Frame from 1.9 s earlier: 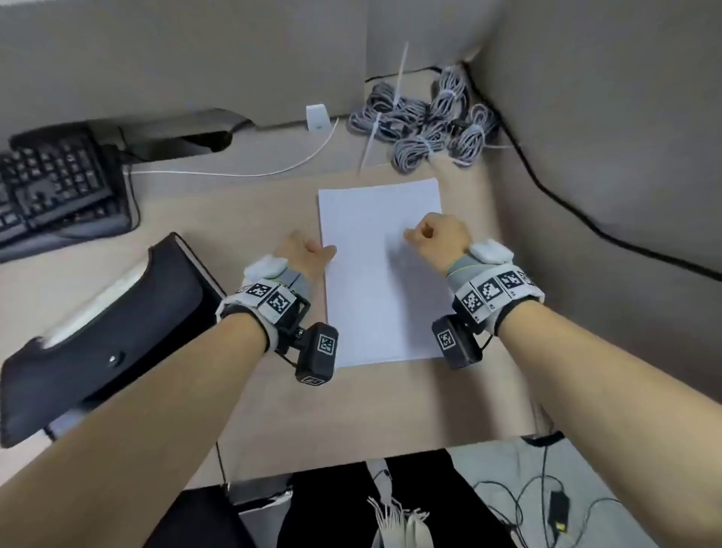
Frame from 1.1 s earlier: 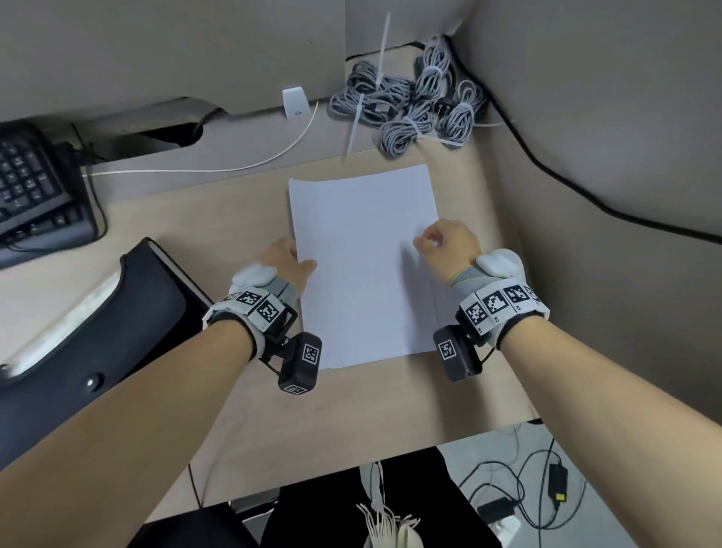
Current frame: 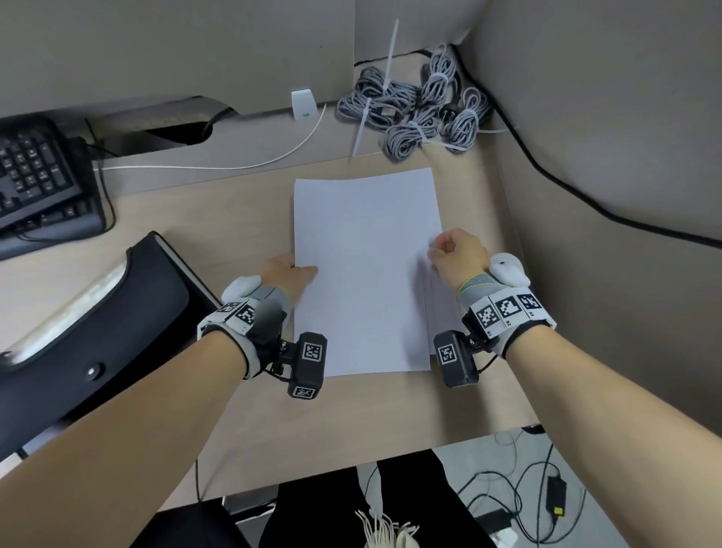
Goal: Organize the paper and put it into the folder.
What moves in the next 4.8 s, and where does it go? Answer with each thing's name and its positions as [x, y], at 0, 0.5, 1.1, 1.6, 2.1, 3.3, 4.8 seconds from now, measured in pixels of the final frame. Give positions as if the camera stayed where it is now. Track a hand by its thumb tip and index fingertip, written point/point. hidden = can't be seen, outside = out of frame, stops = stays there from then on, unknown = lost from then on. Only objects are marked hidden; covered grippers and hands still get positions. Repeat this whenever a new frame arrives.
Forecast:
bunch of white paper sheets: [367, 272] [374, 279] [391, 276] [378, 273] [390, 267] stops
left hand: [316, 270]/[314, 273] [313, 263]/[307, 250] [327, 260]/[313, 267] [310, 266]/[310, 266] [321, 278]/[333, 267] [314, 272]/[336, 257] [329, 255]/[323, 265]
right hand: [430, 251]/[429, 245] [414, 270]/[419, 268] [448, 262]/[456, 260] [429, 254]/[435, 252] [437, 248]/[441, 240] [447, 245]/[450, 233] [439, 246]/[439, 237]

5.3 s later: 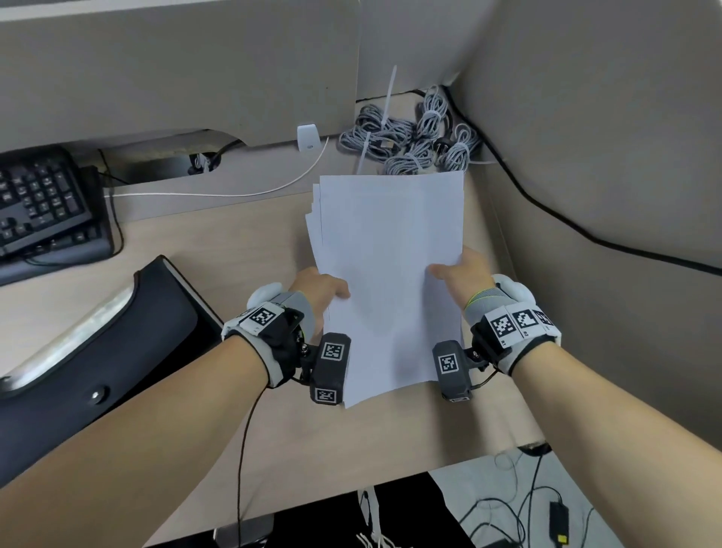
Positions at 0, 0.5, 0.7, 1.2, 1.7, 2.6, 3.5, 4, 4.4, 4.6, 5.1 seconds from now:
bunch of white paper sheets: [389, 282] [397, 278] [395, 281] [411, 290] [397, 284] [384, 212] [383, 225] [309, 227] [104, 332] [41, 334] outside
black expanding folder: [102, 380] [102, 380] [102, 380] [102, 380] [102, 380] [102, 380] [102, 380] [102, 380] [119, 408] [134, 410] [133, 398]
left hand: [346, 300]/[338, 282] [357, 287]/[351, 274] [346, 292]/[344, 274] [335, 279]/[318, 291] [306, 282]/[308, 277] [318, 248]/[320, 222] [321, 257]/[317, 237] [271, 298]/[267, 294] [90, 443]/[97, 417] [11, 430]/[16, 389] outside
right hand: [432, 271]/[430, 255] [443, 268]/[454, 250] [444, 273]/[447, 261] [458, 272]/[459, 262] [446, 266]/[444, 255] [439, 226]/[441, 196] [434, 255]/[427, 238] [375, 240]/[368, 221] [190, 311]/[179, 295] [128, 316]/[127, 297] [10, 276]/[8, 265]

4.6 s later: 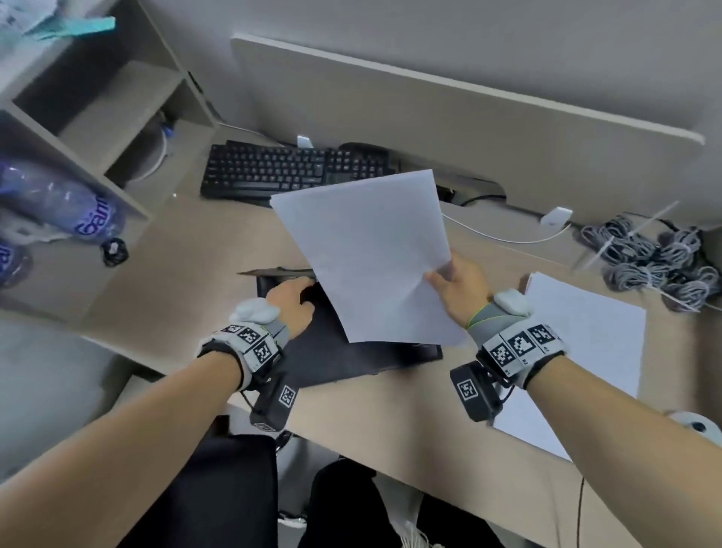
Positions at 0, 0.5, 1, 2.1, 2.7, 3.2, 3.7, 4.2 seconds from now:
bunch of white paper sheets: [372, 258] [313, 208] [307, 173] [300, 169] [309, 180] [307, 184] [311, 197] hidden
black expanding folder: [344, 337] [339, 328] [345, 322] [346, 280] [342, 262] [341, 265] [340, 267] [333, 249]
left hand: [305, 303]/[313, 280] [280, 281]/[282, 260] [294, 289]/[293, 287] [263, 262]/[268, 261] [263, 252]/[265, 255] [280, 246]/[274, 241] [281, 253]/[272, 250] [281, 254]/[276, 248]
right hand: [427, 275]/[428, 263] [368, 217]/[366, 210] [373, 183]/[362, 169] [387, 145]/[384, 144] [397, 144]/[373, 141] [393, 148]/[378, 153] [387, 160]/[371, 161] [348, 156]/[361, 142]

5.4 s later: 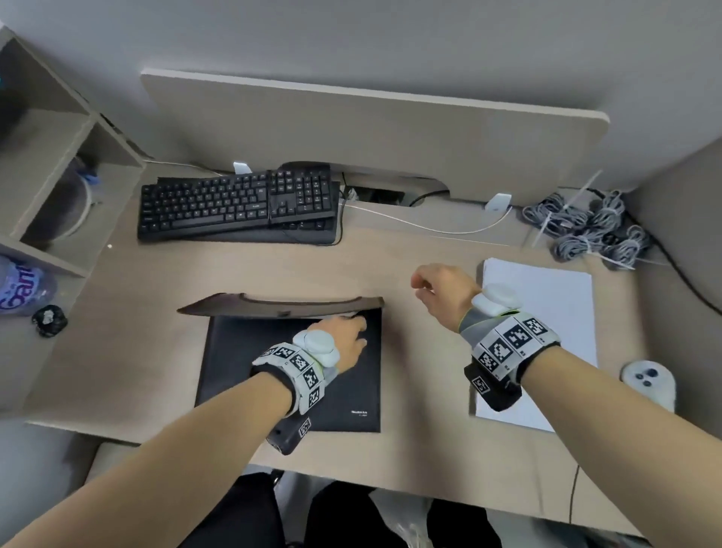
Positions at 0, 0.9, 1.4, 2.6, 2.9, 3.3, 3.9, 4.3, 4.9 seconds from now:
bunch of white paper sheets: [538, 337] [547, 347] [537, 347] [543, 358] [539, 356] [542, 358] [547, 361] [564, 357] [567, 359]
left hand: [365, 337]/[363, 326] [486, 341]/[477, 337] [477, 341]/[466, 331] [468, 338]/[464, 339] [491, 346]/[471, 338] [483, 343]/[476, 353] [501, 362]/[491, 345] [496, 347]/[504, 341] [491, 333]/[484, 333]
right hand: [421, 289]/[416, 289] [580, 365]/[568, 364] [587, 358]/[584, 347] [595, 368]/[597, 367] [589, 366]/[590, 363] [586, 368]/[586, 364] [584, 374]/[597, 373] [609, 366]/[614, 365] [622, 368]/[642, 371]

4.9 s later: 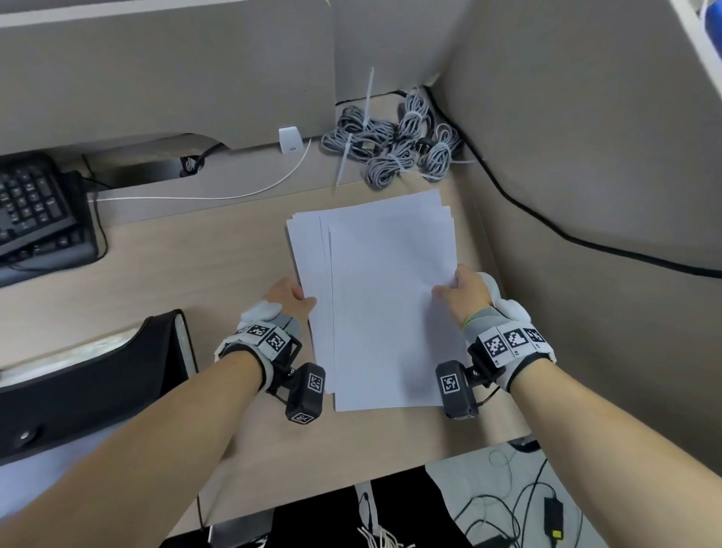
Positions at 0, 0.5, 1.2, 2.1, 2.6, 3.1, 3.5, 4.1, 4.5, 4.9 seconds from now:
bunch of white paper sheets: [384, 303] [374, 300] [367, 306] [369, 307] [366, 306] [363, 311] stops
left hand: [314, 298]/[303, 302] [306, 293]/[300, 295] [309, 285]/[282, 294] [310, 289]/[301, 297] [302, 290]/[278, 287] [306, 291]/[299, 295] [302, 297]/[284, 304] [313, 320]/[311, 303] [313, 307]/[309, 299] [311, 303]/[302, 297]
right hand: [442, 290]/[454, 289] [428, 283]/[435, 281] [425, 287]/[433, 286] [425, 288]/[434, 286] [424, 285]/[431, 283] [419, 289]/[425, 287] [424, 288]/[430, 286] [424, 286]/[434, 286] [425, 289]/[431, 290] [423, 290]/[429, 290]

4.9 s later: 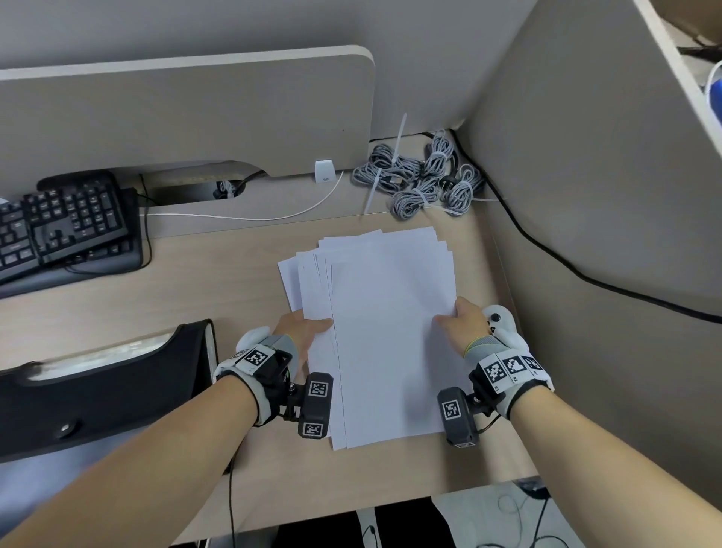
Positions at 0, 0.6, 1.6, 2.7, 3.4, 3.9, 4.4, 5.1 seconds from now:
bunch of white paper sheets: [384, 338] [381, 340] [382, 331] [380, 282] [391, 238] [388, 243] [374, 240] [93, 382]
black expanding folder: [104, 427] [104, 427] [104, 427] [104, 427] [104, 427] [104, 427] [104, 427] [83, 465]
left hand: [333, 322]/[324, 316] [338, 318]/[322, 317] [301, 317]/[303, 311] [329, 310]/[326, 297] [320, 264]/[323, 254] [319, 279]/[320, 269] [316, 285]/[319, 274] [67, 461]/[89, 457]
right hand: [441, 319]/[447, 319] [437, 320]/[441, 319] [437, 315]/[441, 312] [427, 289]/[428, 267] [451, 250]/[451, 233] [440, 280]/[435, 264] [417, 271]/[414, 257] [174, 350]/[169, 345]

